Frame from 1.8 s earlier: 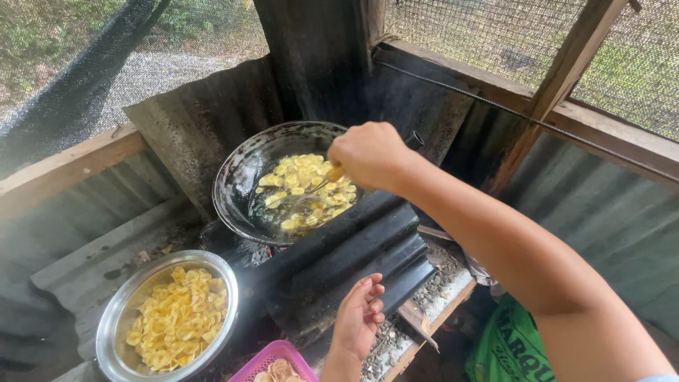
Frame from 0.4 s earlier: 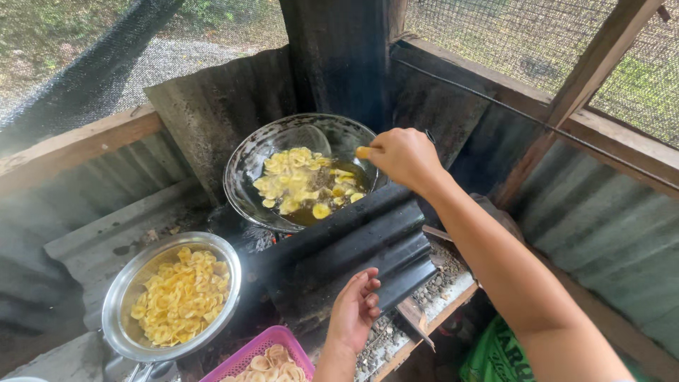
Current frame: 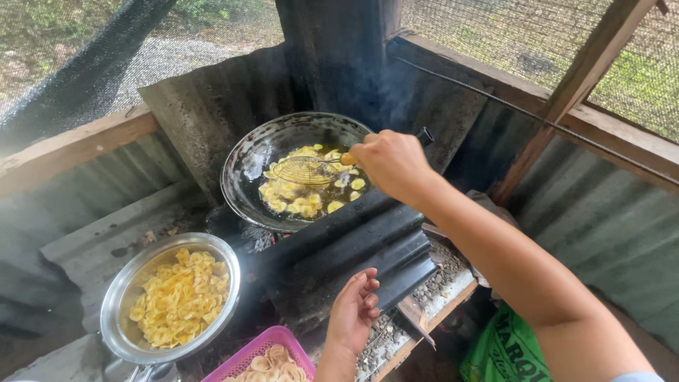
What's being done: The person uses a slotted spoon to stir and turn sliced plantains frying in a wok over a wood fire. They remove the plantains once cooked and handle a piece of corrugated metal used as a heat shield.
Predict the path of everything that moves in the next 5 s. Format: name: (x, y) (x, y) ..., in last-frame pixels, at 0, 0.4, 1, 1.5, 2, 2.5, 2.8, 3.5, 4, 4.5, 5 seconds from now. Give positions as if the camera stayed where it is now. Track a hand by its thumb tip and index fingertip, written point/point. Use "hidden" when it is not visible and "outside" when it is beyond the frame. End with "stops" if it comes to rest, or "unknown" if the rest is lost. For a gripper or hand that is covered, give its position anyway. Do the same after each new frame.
wire skimmer with yellow handle: (327, 162) (345, 151) (365, 143) (320, 149) (287, 171) (302, 187) (325, 171) (326, 149) (327, 154) (332, 175) (351, 163)
left hand: (363, 276)/(372, 272) (361, 275)/(370, 270) (358, 274)/(367, 270) (362, 274)/(370, 270) (357, 274)/(366, 270) (360, 276)/(367, 273) (359, 276)/(367, 272) (348, 281)/(356, 276) (359, 281)/(368, 277) (368, 283)/(377, 280) (373, 291)/(382, 286)
right hand: (364, 160)/(356, 156) (372, 147)/(367, 147) (376, 143)/(386, 144) (330, 148)/(342, 148) (311, 196)/(311, 192) (328, 191)/(325, 189) (352, 159)/(349, 160) (346, 146)/(338, 144) (349, 154)/(340, 152) (368, 185)/(351, 179) (377, 158)/(375, 157)

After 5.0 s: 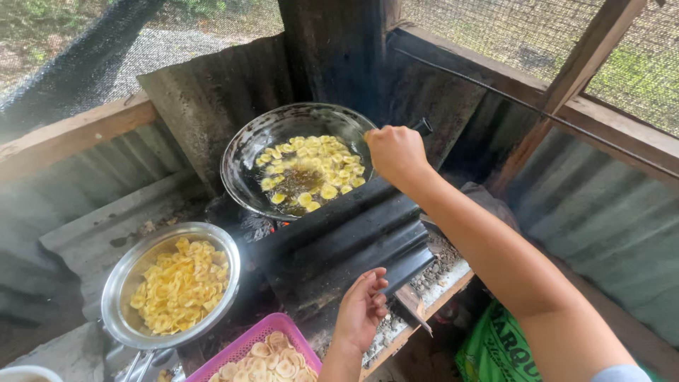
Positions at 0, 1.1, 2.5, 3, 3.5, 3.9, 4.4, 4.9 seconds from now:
wire skimmer with yellow handle: (350, 152) (309, 186) (341, 146) (353, 144) (333, 155) (325, 180) (319, 183) (311, 158)
left hand: (372, 278)/(380, 273) (377, 273)/(385, 269) (357, 278)/(367, 272) (372, 277)/(380, 272) (367, 275)/(376, 271) (373, 274)/(382, 270) (370, 275)/(378, 271) (359, 275)/(368, 272)
right hand: (377, 147)/(374, 146) (338, 198)/(325, 186) (369, 138)/(364, 132) (373, 143)/(371, 140) (364, 156)/(364, 150) (351, 192)/(339, 180) (335, 195)/(332, 189) (334, 165)/(325, 159)

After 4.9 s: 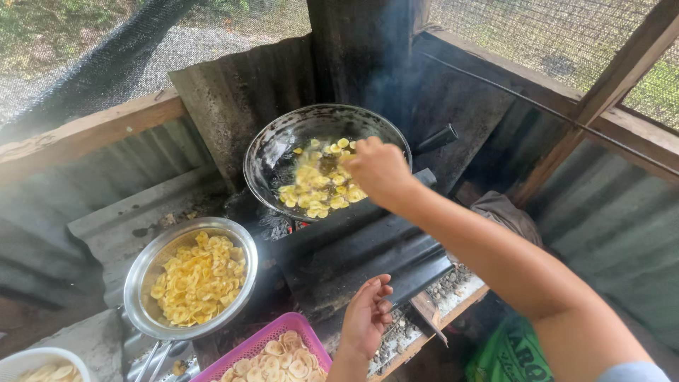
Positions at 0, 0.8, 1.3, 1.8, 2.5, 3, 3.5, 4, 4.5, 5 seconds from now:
wire skimmer with yellow handle: (337, 162) (336, 181) (363, 173) (370, 150) (377, 164) (341, 187) (337, 186) (332, 166) (330, 161) (348, 154)
left hand: (377, 282)/(387, 279) (396, 284)/(405, 282) (392, 288)/(402, 283) (391, 285)/(401, 281) (397, 284)/(406, 281) (392, 284)/(402, 280) (388, 281)/(397, 278) (387, 281)/(396, 277) (381, 281)/(390, 278) (388, 286)/(397, 283)
right hand: (359, 171)/(351, 164) (362, 187)/(352, 178) (399, 157)/(386, 152) (393, 152)/(386, 146) (390, 156)/(398, 162) (363, 201)/(358, 192) (358, 198)/(358, 191) (351, 176)/(353, 174) (363, 164)/(343, 159) (379, 159)/(359, 152)

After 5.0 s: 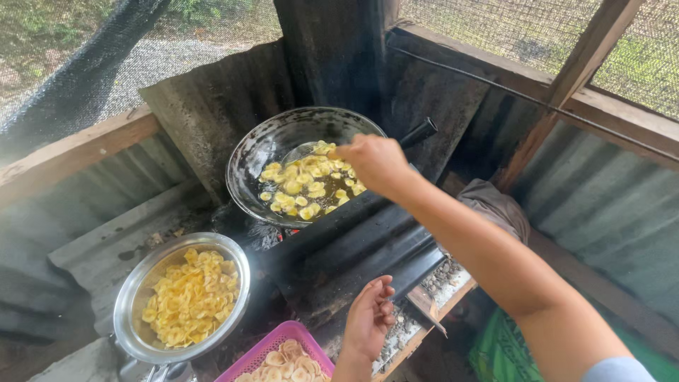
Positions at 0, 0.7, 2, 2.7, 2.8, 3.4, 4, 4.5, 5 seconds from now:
wire skimmer with yellow handle: (324, 157) (343, 186) (343, 147) (323, 180) (313, 186) (316, 210) (314, 218) stops
grey cloth rag: (495, 210) (495, 210) (495, 210) (495, 210) (495, 210) (495, 210) (508, 199) (536, 190) (461, 206)
left hand: (379, 285)/(388, 281) (393, 286)/(402, 283) (330, 279)/(342, 269) (311, 248)/(303, 232) (313, 222)/(281, 197) (317, 225)/(305, 217) (317, 242)/(303, 233) (314, 243)/(301, 234) (317, 249)/(304, 239)
right hand: (356, 159)/(335, 154) (379, 199)/(366, 183) (361, 124)/(346, 123) (339, 171)/(337, 167) (339, 179)/(332, 170) (544, 220)/(538, 214) (476, 225)/(484, 206) (523, 212)/(511, 211) (429, 209)/(427, 187)

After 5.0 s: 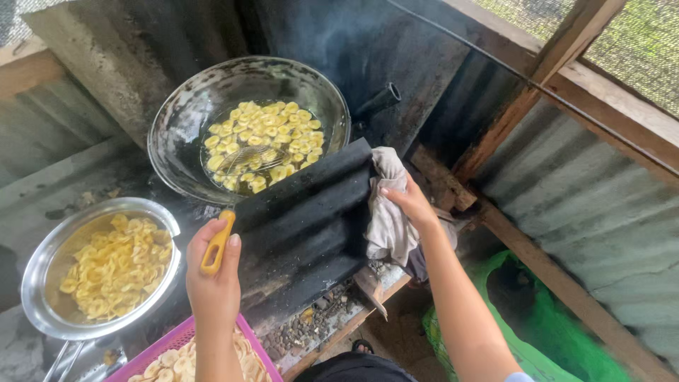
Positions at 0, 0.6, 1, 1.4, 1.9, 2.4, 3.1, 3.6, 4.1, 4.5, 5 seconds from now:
wire skimmer with yellow handle: (232, 204) (224, 199) (207, 189) (204, 190) (221, 197) (253, 206) (257, 207) (263, 198) (264, 185) (238, 187) (235, 188)
small black corrugated metal sheet: (302, 225) (300, 228) (317, 226) (428, 188) (504, 182) (460, 138) (445, 140) stops
grey cloth rag: (390, 210) (392, 218) (419, 232) (493, 255) (556, 282) (519, 204) (540, 216) outside (486, 209) stops
broad pointed split firewood: (368, 286) (368, 286) (368, 286) (368, 286) (368, 286) (368, 286) (368, 286) (368, 286) (368, 286) (333, 238) (307, 231)
left hand: (234, 238)/(221, 225) (220, 228)/(208, 215) (199, 212)/(189, 196) (198, 214)/(186, 198) (216, 229)/(204, 213) (251, 242)/(236, 224) (258, 242)/(243, 225) (268, 235)/(253, 213) (272, 214)/(260, 194) (250, 216)/(237, 194) (250, 216)/(238, 194)
right hand: (385, 189)/(389, 164) (379, 195)/(378, 172) (416, 198)/(408, 174) (519, 216)/(516, 201) (587, 243)/(589, 231) (525, 169)/(534, 163) (569, 209)/(568, 204) outside (570, 161)/(577, 157) (355, 282)/(368, 251) (333, 264)/(344, 237)

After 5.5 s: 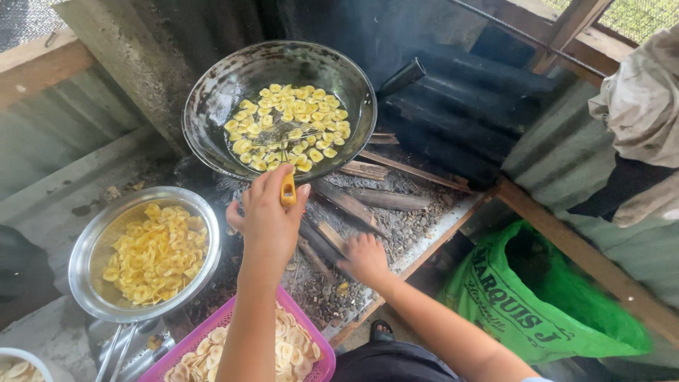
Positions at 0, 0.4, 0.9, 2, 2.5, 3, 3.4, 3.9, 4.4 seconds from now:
long charred stick: (321, 245) (324, 244) (328, 239) (322, 242) (292, 231) hidden hidden hidden hidden
pale split firewood piece: (332, 238) (334, 239) (340, 232) (331, 236) (321, 226) (310, 216) (301, 207) stops
thin brown stick: (315, 260) (315, 260) (315, 260) (315, 260) (314, 255) (312, 251) (313, 219) (321, 231) (321, 231)
short round grey-brown log: (388, 199) (388, 199) (388, 199) (388, 199) (388, 199) (388, 199) (388, 199) (378, 200) (378, 189)
right hand: (341, 267)/(353, 242) (346, 271)/(355, 253) (354, 267)/(363, 247) (341, 277)/(345, 272) (276, 227)/(280, 210) (327, 269)/(332, 262) (316, 238)/(317, 233) (411, 214)/(413, 190) (417, 194)/(414, 173)

